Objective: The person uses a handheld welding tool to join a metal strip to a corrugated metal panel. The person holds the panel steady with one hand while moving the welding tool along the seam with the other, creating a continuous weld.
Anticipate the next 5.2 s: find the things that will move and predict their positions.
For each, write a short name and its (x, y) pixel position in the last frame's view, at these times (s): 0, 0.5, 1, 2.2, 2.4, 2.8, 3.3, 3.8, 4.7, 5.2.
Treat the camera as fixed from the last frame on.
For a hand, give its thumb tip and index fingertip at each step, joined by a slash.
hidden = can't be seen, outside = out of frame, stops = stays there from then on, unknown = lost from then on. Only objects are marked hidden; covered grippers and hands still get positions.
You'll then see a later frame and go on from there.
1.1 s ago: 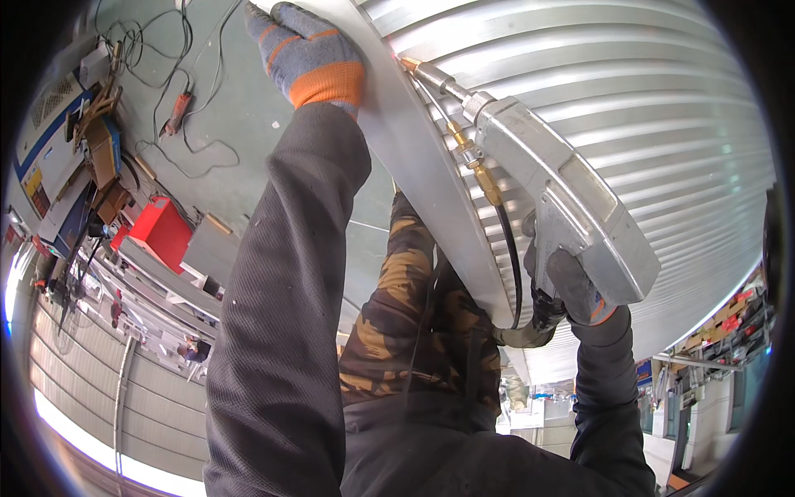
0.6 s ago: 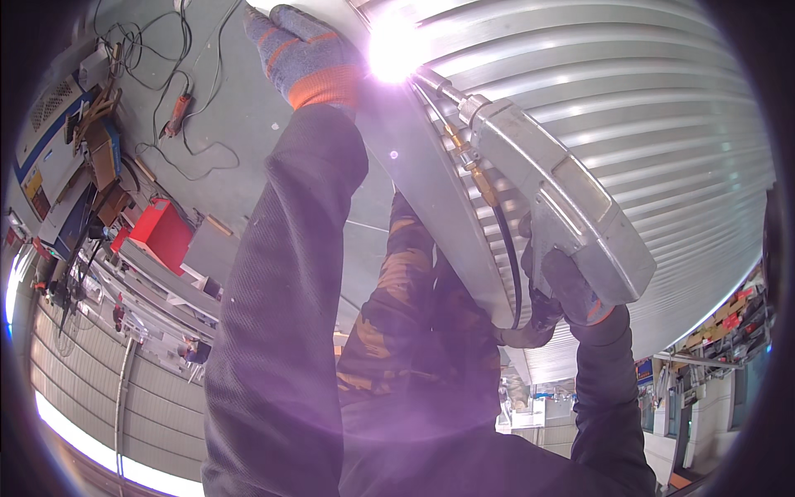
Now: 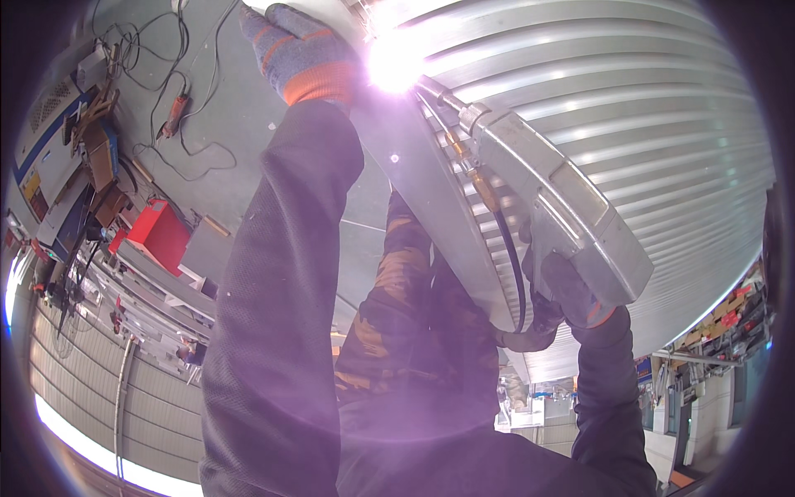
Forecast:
silver handheld laser welding gun: (554, 200) (552, 164) (546, 156) (553, 155) (550, 156) (570, 157) (542, 114) (542, 116) (544, 118) (546, 125)
left hand: (273, 43)/(256, 24) (286, 20)/(258, 15) (281, 16)/(244, 13) (242, 33)/(267, 12) (267, 14)/outside (284, 15)/(246, 14) (285, 14)/(247, 17) (288, 14)/(254, 16) (311, 21)/(264, 23) (300, 10)/(260, 18)
right hand: (537, 273)/(538, 226) (523, 244)/(528, 205) (517, 245)/(516, 211) (531, 232)/(530, 192) (530, 239)/(533, 191) (550, 230)/(544, 187) (542, 193)/(525, 149) (532, 196)/(523, 151) (531, 199)/(522, 155) (530, 202)/(526, 158)

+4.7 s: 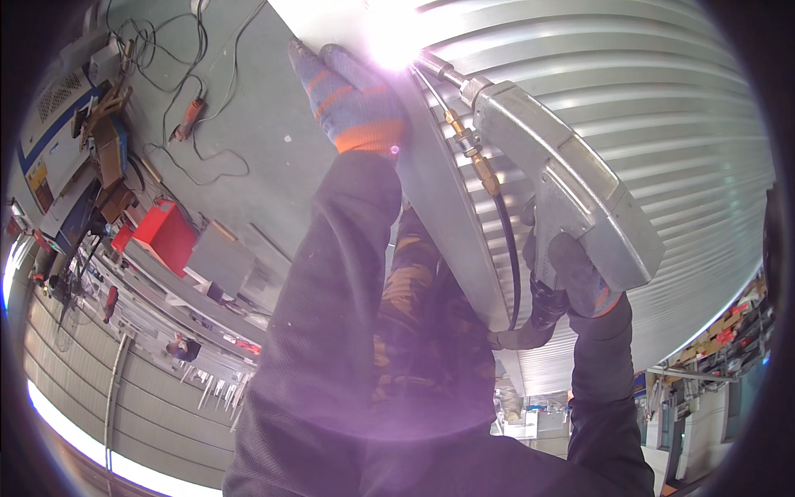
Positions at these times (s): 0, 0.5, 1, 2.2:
silver handheld laser welding gun: (560, 176) (561, 181) (578, 144) (555, 130)
left hand: (354, 54)/(305, 48) (347, 45)/(302, 43) (334, 53)/(294, 46) (342, 57)/(299, 49)
right hand: (542, 248)/(537, 205) (541, 248)/(540, 207) (550, 229)/(544, 194) (529, 218)/(529, 184)

